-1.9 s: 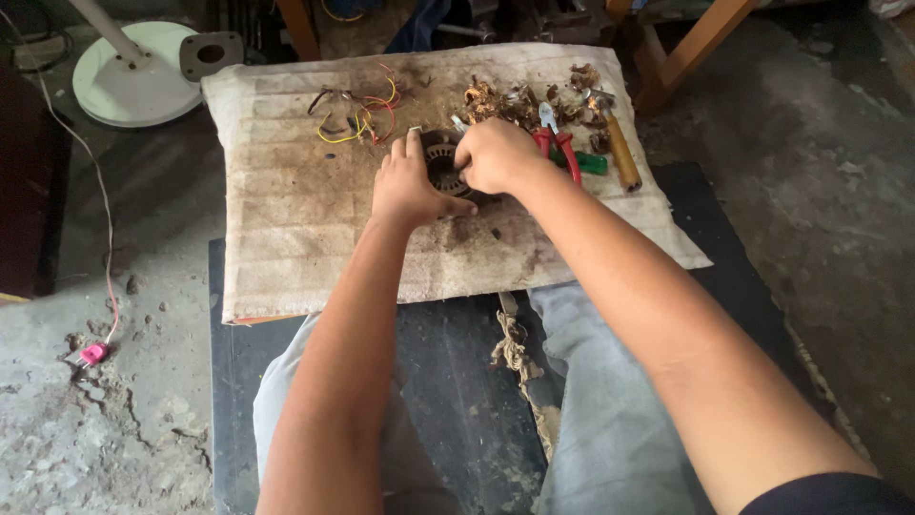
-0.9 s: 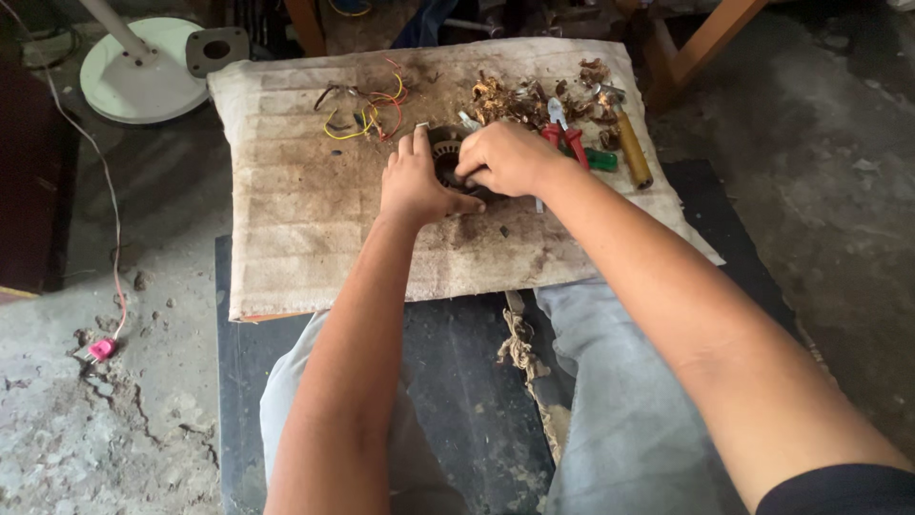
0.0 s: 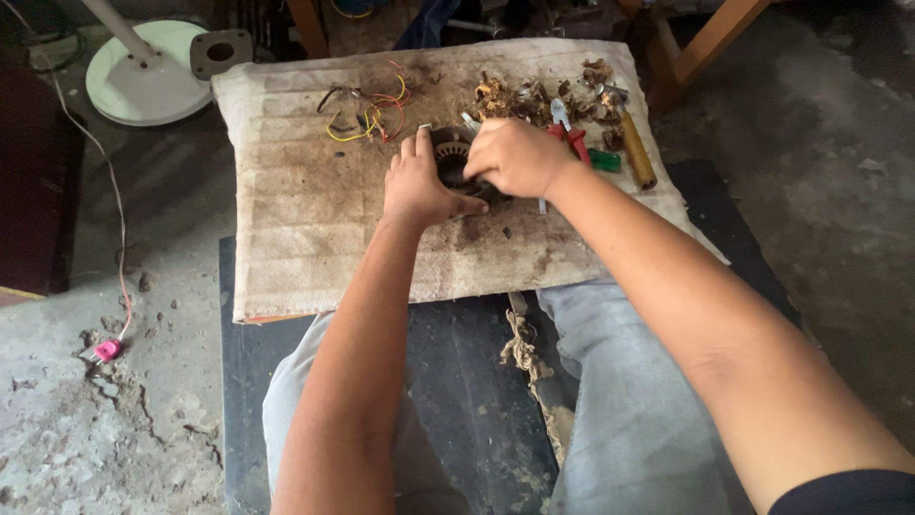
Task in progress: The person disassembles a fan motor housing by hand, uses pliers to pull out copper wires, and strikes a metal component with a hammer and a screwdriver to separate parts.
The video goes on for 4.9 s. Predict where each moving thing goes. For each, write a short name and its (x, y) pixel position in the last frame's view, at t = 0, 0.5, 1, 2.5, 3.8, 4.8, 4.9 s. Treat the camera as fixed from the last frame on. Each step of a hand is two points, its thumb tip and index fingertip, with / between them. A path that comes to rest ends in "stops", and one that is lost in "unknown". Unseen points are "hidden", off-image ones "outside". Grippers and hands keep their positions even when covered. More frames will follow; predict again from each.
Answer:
right hand: (477, 176)/(466, 177) (478, 170)/(463, 157) (475, 160)/(462, 153) (477, 150)/(472, 148) (486, 149)/(454, 144) (487, 152)/(456, 144) (499, 157)/(470, 155)

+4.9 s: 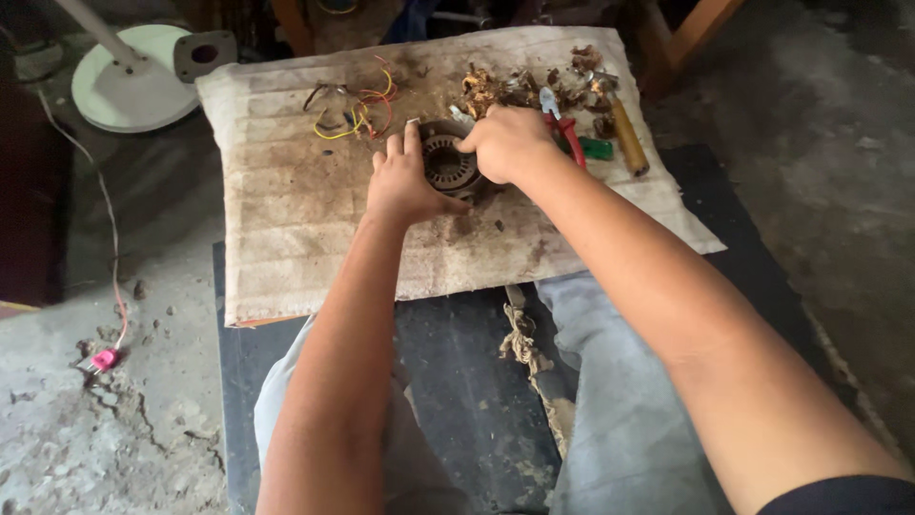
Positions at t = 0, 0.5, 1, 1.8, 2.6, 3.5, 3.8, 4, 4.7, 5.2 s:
right hand: (489, 153)/(460, 152) (492, 154)/(458, 151) (485, 153)/(453, 149) (464, 153)/(443, 147) (471, 153)/(450, 152) (480, 161)/(460, 156) (485, 166)/(468, 165) (465, 167)/(449, 155) (472, 156)/(451, 153) (473, 146)/(464, 145)

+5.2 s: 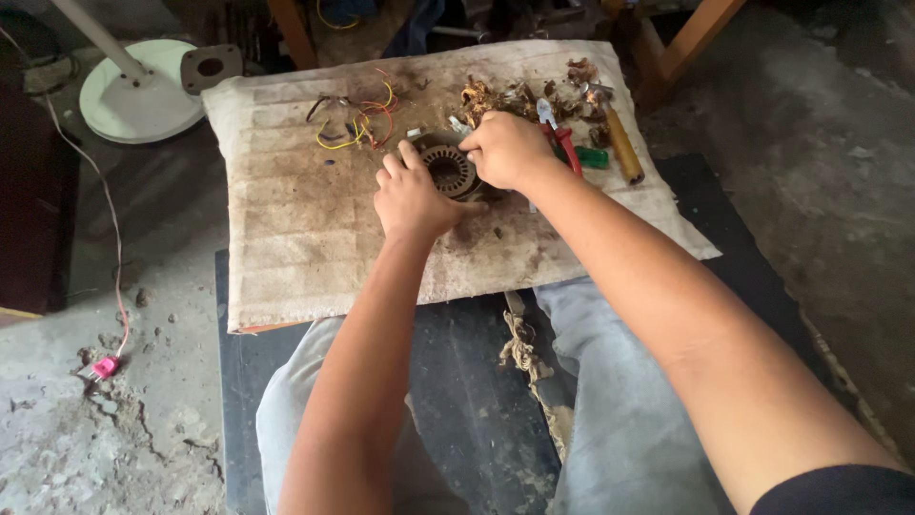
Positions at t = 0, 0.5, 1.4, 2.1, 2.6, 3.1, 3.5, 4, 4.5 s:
left hand: (478, 215)/(395, 141) (463, 224)/(404, 128) (463, 226)/(401, 128) (477, 218)/(396, 135) (464, 218)/(400, 132) (458, 211)/(398, 132) (455, 208)/(397, 133) (465, 218)/(396, 134) (469, 218)/(399, 134)
right hand: (473, 154)/(464, 152) (473, 168)/(457, 161) (473, 170)/(465, 160) (466, 163)/(455, 154) (460, 177)/(453, 155) (441, 180)/(459, 150) (445, 184)/(461, 153) (462, 168)/(463, 166) (478, 165)/(473, 166)

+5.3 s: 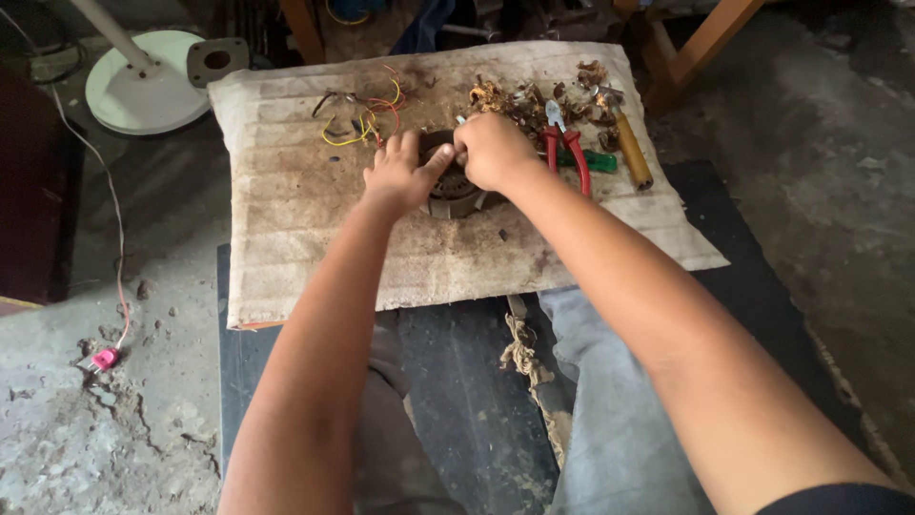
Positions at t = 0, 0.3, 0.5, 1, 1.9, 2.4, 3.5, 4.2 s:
left hand: (451, 153)/(414, 127) (434, 150)/(420, 125) (433, 152)/(420, 125) (434, 155)/(418, 125) (438, 150)/(420, 122) (437, 153)/(418, 124) (431, 157)/(416, 123) (427, 157)/(415, 126)
right hand: (466, 157)/(463, 155) (459, 154)/(458, 155) (465, 163)/(461, 164) (469, 171)/(467, 167) (472, 158)/(463, 156) (470, 161)/(467, 162) (468, 181)/(463, 177) (467, 178)/(460, 175)

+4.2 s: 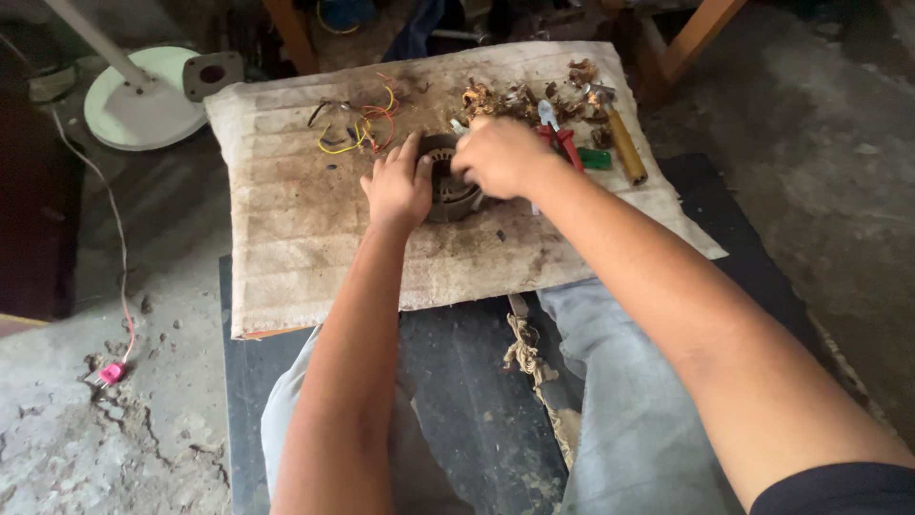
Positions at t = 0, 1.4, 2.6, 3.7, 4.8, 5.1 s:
round metal motor stator housing: (446, 177) (444, 178) (441, 171) (432, 147) (428, 148) (440, 145)
left hand: (428, 161)/(415, 131) (424, 158)/(413, 132) (431, 168)/(409, 149) (457, 136)/(426, 106) (446, 136)/(416, 111) (466, 138)/(429, 106)
right hand: (468, 181)/(461, 178) (448, 168)/(445, 165) (470, 175)/(450, 168) (457, 199)/(428, 170) (435, 205)/(418, 184) (458, 194)/(452, 184)

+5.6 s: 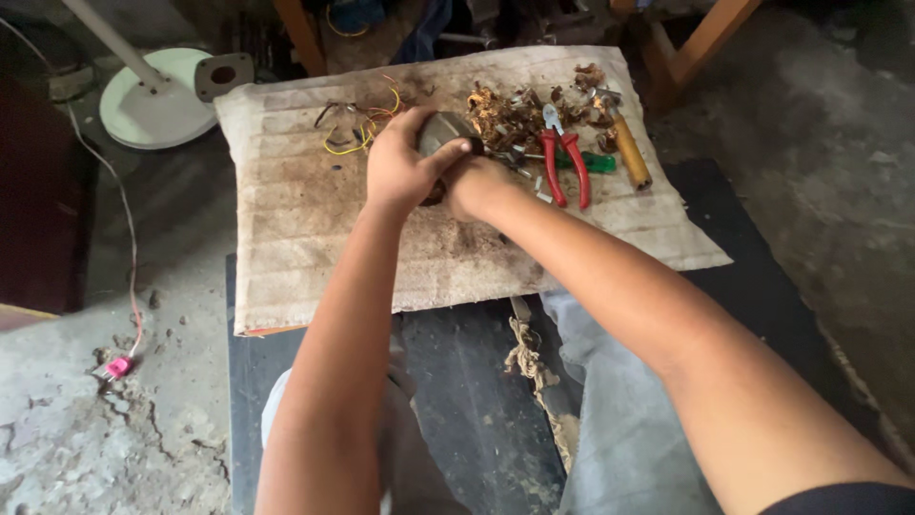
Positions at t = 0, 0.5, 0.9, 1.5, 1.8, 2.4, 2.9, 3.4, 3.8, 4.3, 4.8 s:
left hand: (467, 146)/(434, 110) (474, 156)/(439, 117) (460, 142)/(429, 104) (438, 141)/(413, 106) (452, 139)/(428, 101) (451, 144)/(428, 105) (450, 138)/(427, 101) (459, 150)/(439, 111) (456, 147)/(437, 108) (465, 156)/(446, 113) (464, 156)/(444, 114)
right hand: (452, 195)/(441, 174) (456, 202)/(448, 188) (455, 197)/(450, 183) (448, 199)/(430, 190) (460, 209)/(434, 188) (463, 210)/(433, 184) (466, 209)/(441, 189) (461, 204)/(432, 175) (459, 207)/(436, 187) (453, 203)/(449, 187) (452, 202)/(442, 188)

